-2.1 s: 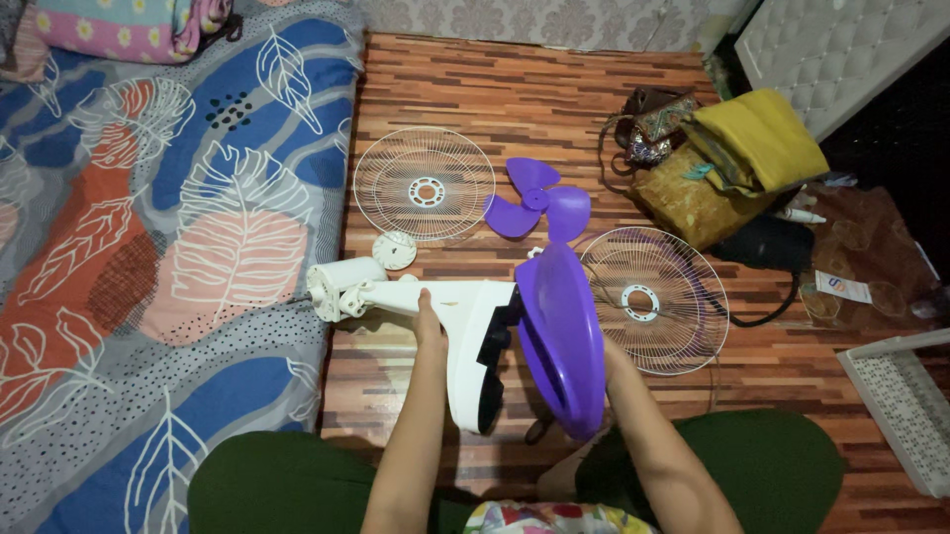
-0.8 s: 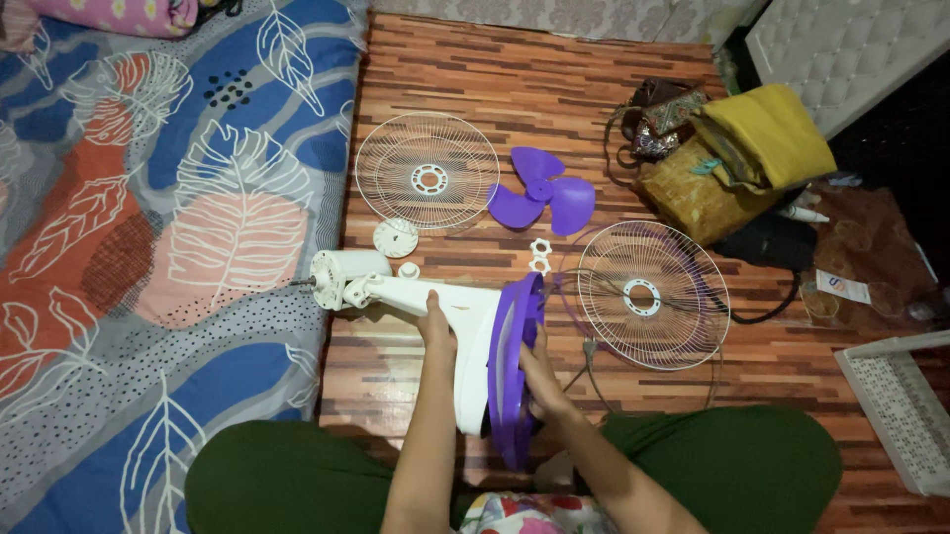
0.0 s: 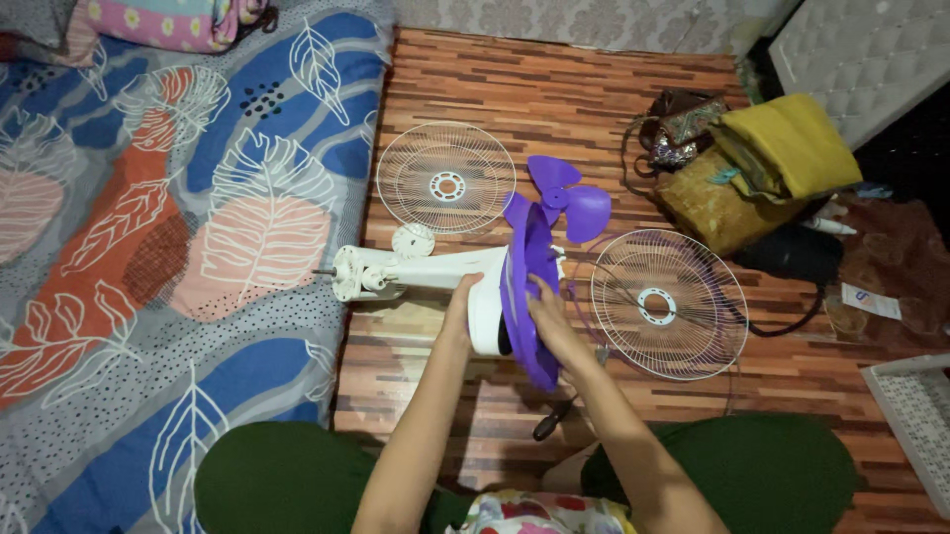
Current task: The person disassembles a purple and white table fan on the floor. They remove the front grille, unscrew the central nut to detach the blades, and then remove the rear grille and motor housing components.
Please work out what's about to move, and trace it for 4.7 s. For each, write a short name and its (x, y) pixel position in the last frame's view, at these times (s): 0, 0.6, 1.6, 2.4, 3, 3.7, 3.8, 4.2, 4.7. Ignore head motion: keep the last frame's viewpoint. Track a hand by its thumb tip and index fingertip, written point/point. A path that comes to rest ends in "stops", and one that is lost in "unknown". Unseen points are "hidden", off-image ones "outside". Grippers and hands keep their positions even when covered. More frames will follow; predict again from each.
white fan stand with motor: (435, 271) (445, 269) (439, 275) (444, 295) (444, 286) (406, 287) (421, 283) (444, 293) (395, 285)
purple fan base: (530, 294) (537, 282) (531, 307) (530, 354) (535, 343) (489, 312) (503, 309) (555, 330) (495, 317)
left hand: (479, 275)/(499, 275) (487, 267)/(508, 266) (491, 282)/(513, 287) (482, 312)/(503, 317) (493, 309)/(492, 298) (464, 296)/(482, 287) (469, 299)/(487, 288) (506, 305)/(510, 291) (463, 294)/(440, 280)
right hand: (527, 295)/(535, 276) (537, 304)/(546, 285) (545, 286)/(553, 280) (533, 320)/(552, 302) (533, 312)/(550, 274) (457, 298)/(488, 230) (473, 289)/(501, 224) (527, 306)/(547, 246) (489, 290)/(500, 247)

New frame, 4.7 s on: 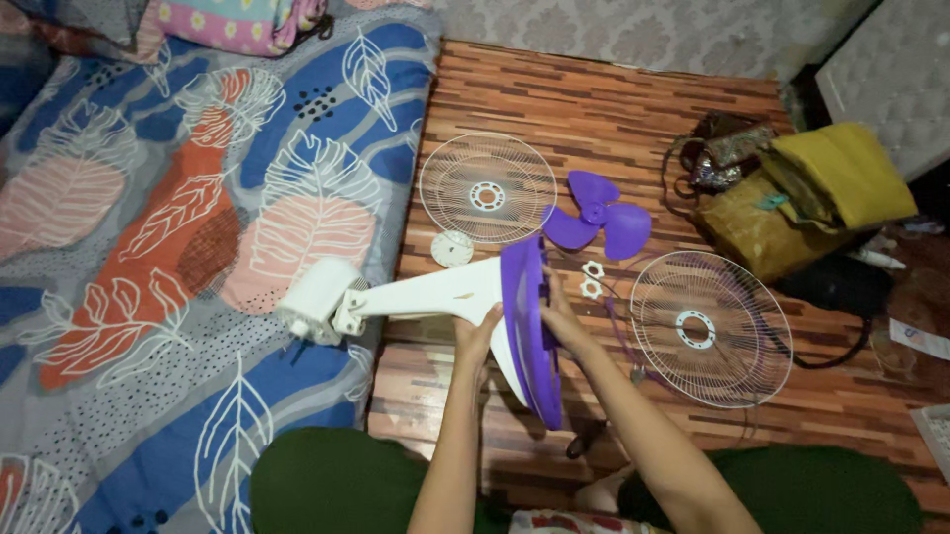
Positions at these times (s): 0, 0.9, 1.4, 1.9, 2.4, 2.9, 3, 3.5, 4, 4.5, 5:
white fan stand with motor: (433, 294) (424, 285) (426, 296) (429, 302) (423, 300) (423, 297) (421, 298) (421, 297) (419, 296) stops
purple fan base: (531, 331) (528, 304) (528, 321) (530, 338) (517, 332) (517, 333) (515, 329) (513, 330) (513, 328) (511, 322) (508, 317)
left hand: (501, 305)/(477, 291) (445, 273)/(443, 276) (448, 282)/(450, 288) (455, 287)/(454, 292) (456, 285)/(458, 289) (457, 284)/(459, 290) (454, 282)/(462, 290) (455, 283)/(458, 292) (453, 280)/(459, 288) (446, 281)/(458, 286) (440, 277)/(450, 281)
right hand: (527, 303)/(538, 261) (522, 284)/(527, 256) (522, 266)/(535, 248) (522, 292)/(526, 263) (501, 279)/(518, 254) (512, 287)/(541, 262) (509, 299)/(528, 273) (508, 304)/(525, 280) (503, 297)/(521, 274) (508, 313)/(516, 283) (518, 339)/(518, 315)

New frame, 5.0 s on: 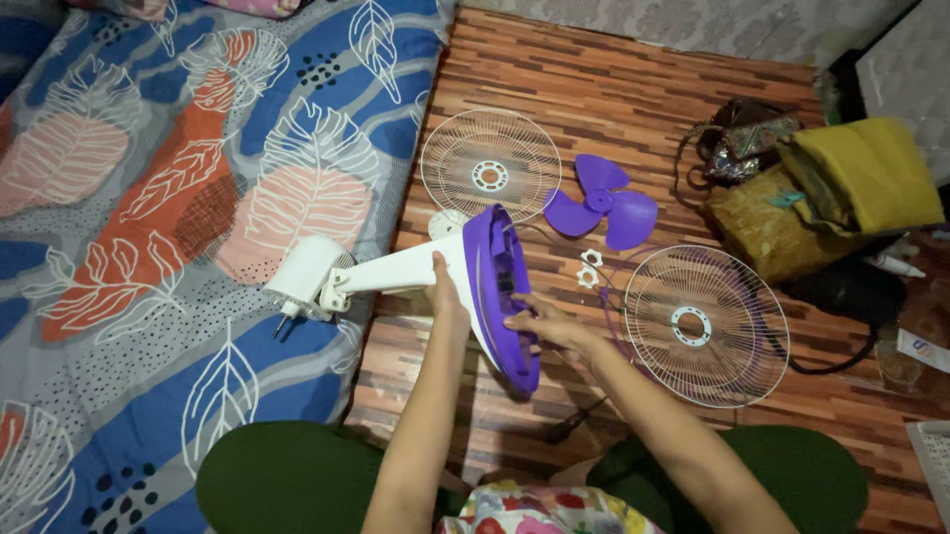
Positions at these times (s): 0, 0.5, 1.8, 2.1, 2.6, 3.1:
purple fan base: (500, 300) (503, 310) (499, 316) stops
left hand: (436, 253)/(447, 258) (440, 261)/(457, 273) (440, 266)/(456, 274) (442, 272)/(458, 287) (439, 274)/(447, 283) (442, 275)/(448, 280)
right hand: (507, 323)/(512, 298) (505, 289)/(525, 255) (545, 289)/(547, 280) (569, 315)/(569, 305) (579, 311)/(582, 295) (569, 311)/(566, 303)

